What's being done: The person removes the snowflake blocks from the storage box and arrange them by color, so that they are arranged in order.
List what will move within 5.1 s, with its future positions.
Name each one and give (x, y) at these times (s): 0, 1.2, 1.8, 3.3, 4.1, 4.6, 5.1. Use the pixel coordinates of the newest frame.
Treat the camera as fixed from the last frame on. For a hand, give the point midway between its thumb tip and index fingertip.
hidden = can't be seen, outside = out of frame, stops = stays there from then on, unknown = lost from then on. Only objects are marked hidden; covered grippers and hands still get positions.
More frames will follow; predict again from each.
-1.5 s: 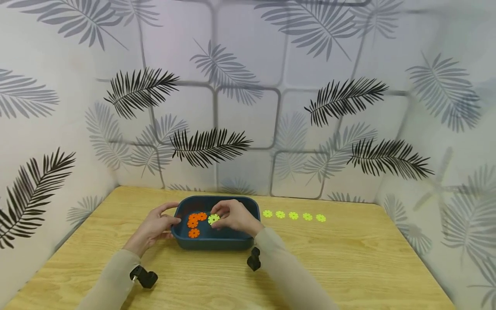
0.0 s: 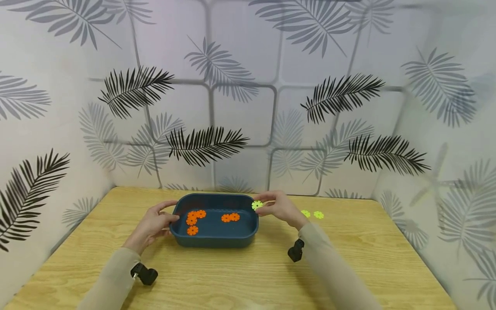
yellow-green snowflake block: (257, 206) (287, 210) (301, 210) (330, 215) stops
right hand: (256, 201) (284, 205) (297, 205) (323, 210) stops

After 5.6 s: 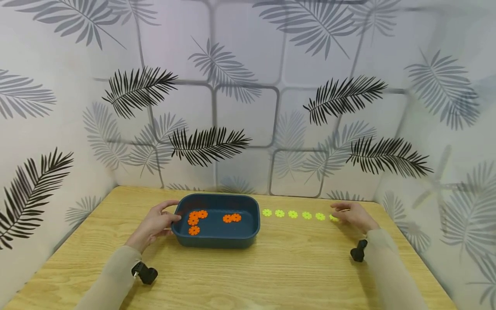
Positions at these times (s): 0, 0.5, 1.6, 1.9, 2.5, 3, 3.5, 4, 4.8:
orange snowflake block: (236, 218) (236, 218) (236, 218) (236, 218) (236, 218) (236, 218) (233, 220) (228, 225) (224, 222)
right hand: (326, 205) (313, 200) (272, 203) (264, 201) (246, 199) (239, 207) (236, 212) (229, 220) (225, 215)

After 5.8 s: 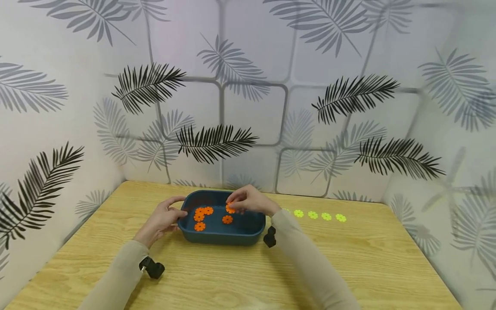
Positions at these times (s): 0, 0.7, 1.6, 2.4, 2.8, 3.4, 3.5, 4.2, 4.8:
orange snowflake block: (230, 208) (234, 208) (252, 207) (265, 206) (272, 211) (273, 224) stops
right hand: (232, 201) (237, 202) (253, 201) (264, 200) (270, 205) (273, 219) stops

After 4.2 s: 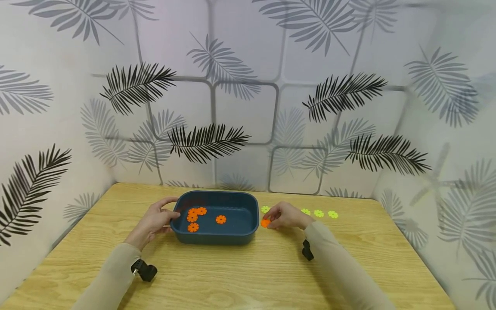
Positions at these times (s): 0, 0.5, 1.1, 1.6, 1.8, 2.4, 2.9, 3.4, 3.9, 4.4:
right hand: (266, 218) (265, 218) (266, 216) (264, 205) (261, 203) (242, 199) (227, 204) (223, 210) (223, 213) (222, 218)

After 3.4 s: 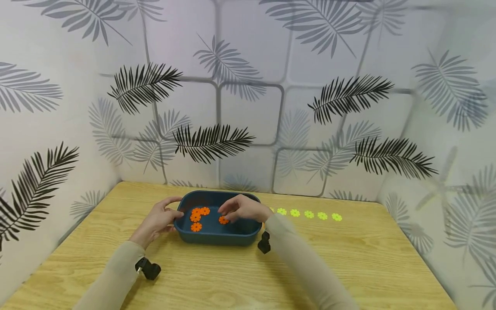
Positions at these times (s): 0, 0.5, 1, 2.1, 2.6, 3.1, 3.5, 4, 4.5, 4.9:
orange snowflake block: (223, 220) (224, 220) (225, 224) (223, 226) (220, 222) (225, 216) (230, 213) (242, 207) (260, 205) (271, 213)
right hand: (226, 210) (227, 214) (226, 218) (224, 220) (222, 213) (226, 208) (231, 206) (244, 203) (260, 202) (271, 208)

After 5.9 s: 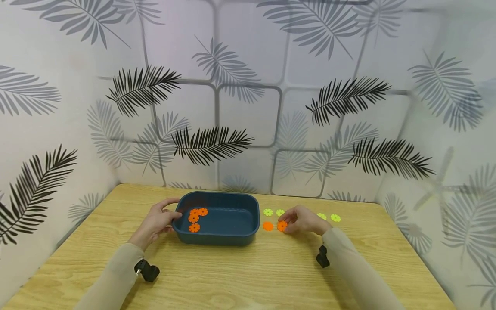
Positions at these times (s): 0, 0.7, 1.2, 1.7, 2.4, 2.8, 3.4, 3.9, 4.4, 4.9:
right hand: (281, 220) (281, 220) (281, 221) (280, 220) (261, 209) (242, 203) (214, 201) (203, 213) (200, 220) (202, 223)

